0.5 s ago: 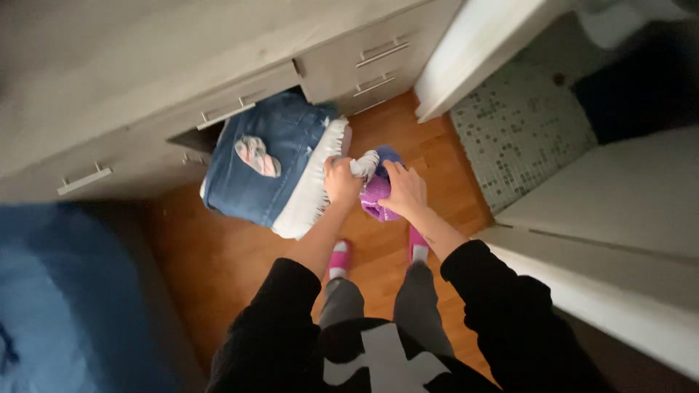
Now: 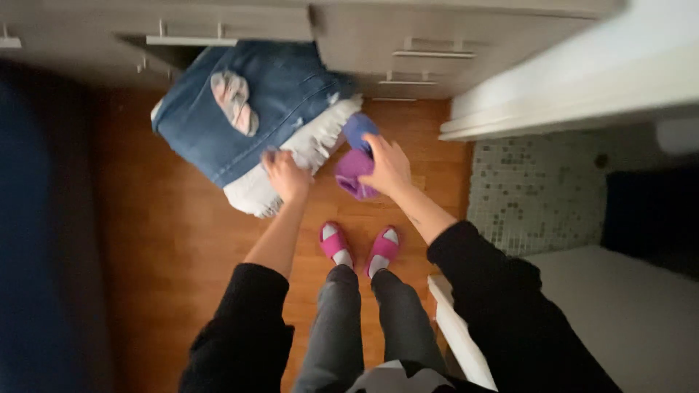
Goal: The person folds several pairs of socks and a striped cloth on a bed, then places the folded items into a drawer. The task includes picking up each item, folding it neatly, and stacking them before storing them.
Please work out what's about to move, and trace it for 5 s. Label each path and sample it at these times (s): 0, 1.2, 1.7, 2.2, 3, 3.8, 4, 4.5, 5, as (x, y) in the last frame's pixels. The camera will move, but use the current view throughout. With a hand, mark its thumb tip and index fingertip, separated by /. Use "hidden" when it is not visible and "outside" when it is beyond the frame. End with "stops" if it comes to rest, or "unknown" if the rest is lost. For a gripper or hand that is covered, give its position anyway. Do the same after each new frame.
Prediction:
purple and white rolled socks: (355, 175) (304, 157) (304, 157) (304, 157) (304, 157) (304, 157) (304, 157) (211, 149) (343, 103)
blue rolled socks: (359, 131) (295, 125) (295, 125) (295, 125) hidden (429, 98) (454, 134) (416, 143) (416, 143)
wooden drawer with metal handle: (393, 95) (393, 95) (393, 95) (393, 95) (442, 153) (398, 170) stops
left hand: (305, 170)/(292, 155) (353, 159)/(334, 133) (367, 147)/(363, 126) (363, 139)/(358, 116) (271, 58)/(239, 19) (376, 124)/(367, 86) (286, 112)/(278, 82) (225, 123)/(199, 93) (269, 139)/(238, 112)
right hand: (362, 177)/(364, 137) (387, 118)/(405, 106) (388, 141)/(387, 129) (416, 107)/(426, 87) (411, 176)/(423, 150) (430, 107)/(434, 78) (429, 139)/(453, 135) (339, 105)/(339, 96) (355, 111)/(334, 90)

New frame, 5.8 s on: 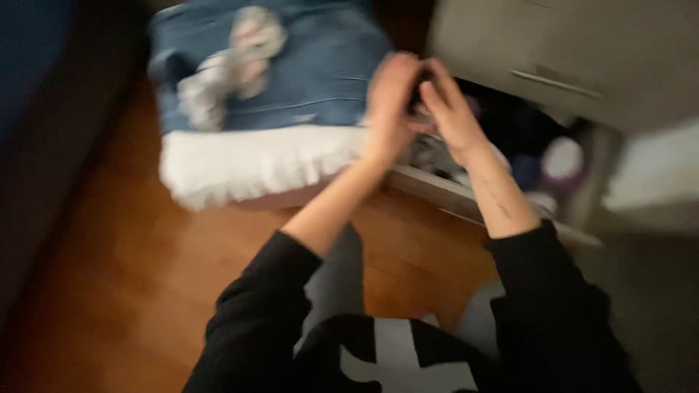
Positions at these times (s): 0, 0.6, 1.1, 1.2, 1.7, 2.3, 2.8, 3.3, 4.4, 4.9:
black rolled socks: (421, 87) (492, 98) hidden hidden hidden hidden hidden hidden hidden hidden
light gray bundled socks: (200, 102) (200, 102) (200, 102) (200, 102) (132, 131) (488, 144) (483, 158) stops
white striped rolled socks: (218, 71) (218, 71) (218, 71) (218, 71) (200, 60) (186, 51) (204, 77) (273, 99) (564, 172) (652, 183)
navy rolled socks: (175, 70) (175, 70) (175, 70) (175, 70) (175, 70) (175, 70) (175, 70) (175, 70) (214, 57) (465, 62)
pink and gray sock: (256, 42) (256, 42) (256, 42) (256, 42) (256, 42) (256, 42) (287, 37) (349, 42) (298, 83) (298, 83)
left hand: (436, 123)/(420, 66) (293, 111)/(309, 99) (266, 105)/(270, 86) (213, 109)/(195, 71) (179, 141)/(142, 130) (205, 53)/(177, 41) (244, 87)/(242, 85) (237, 109)/(238, 94) (211, 75)/(184, 31) (353, 80)/(345, 56)
right hand: (426, 86)/(429, 62) (463, 134)/(470, 91) (447, 156)/(452, 152) (432, 130)/(434, 123) (251, 150)/(237, 107) (460, 181)/(470, 162) (280, 132)/(262, 66) (346, 105)/(322, 90) (507, 182)/(532, 177) (442, 118)/(459, 88)

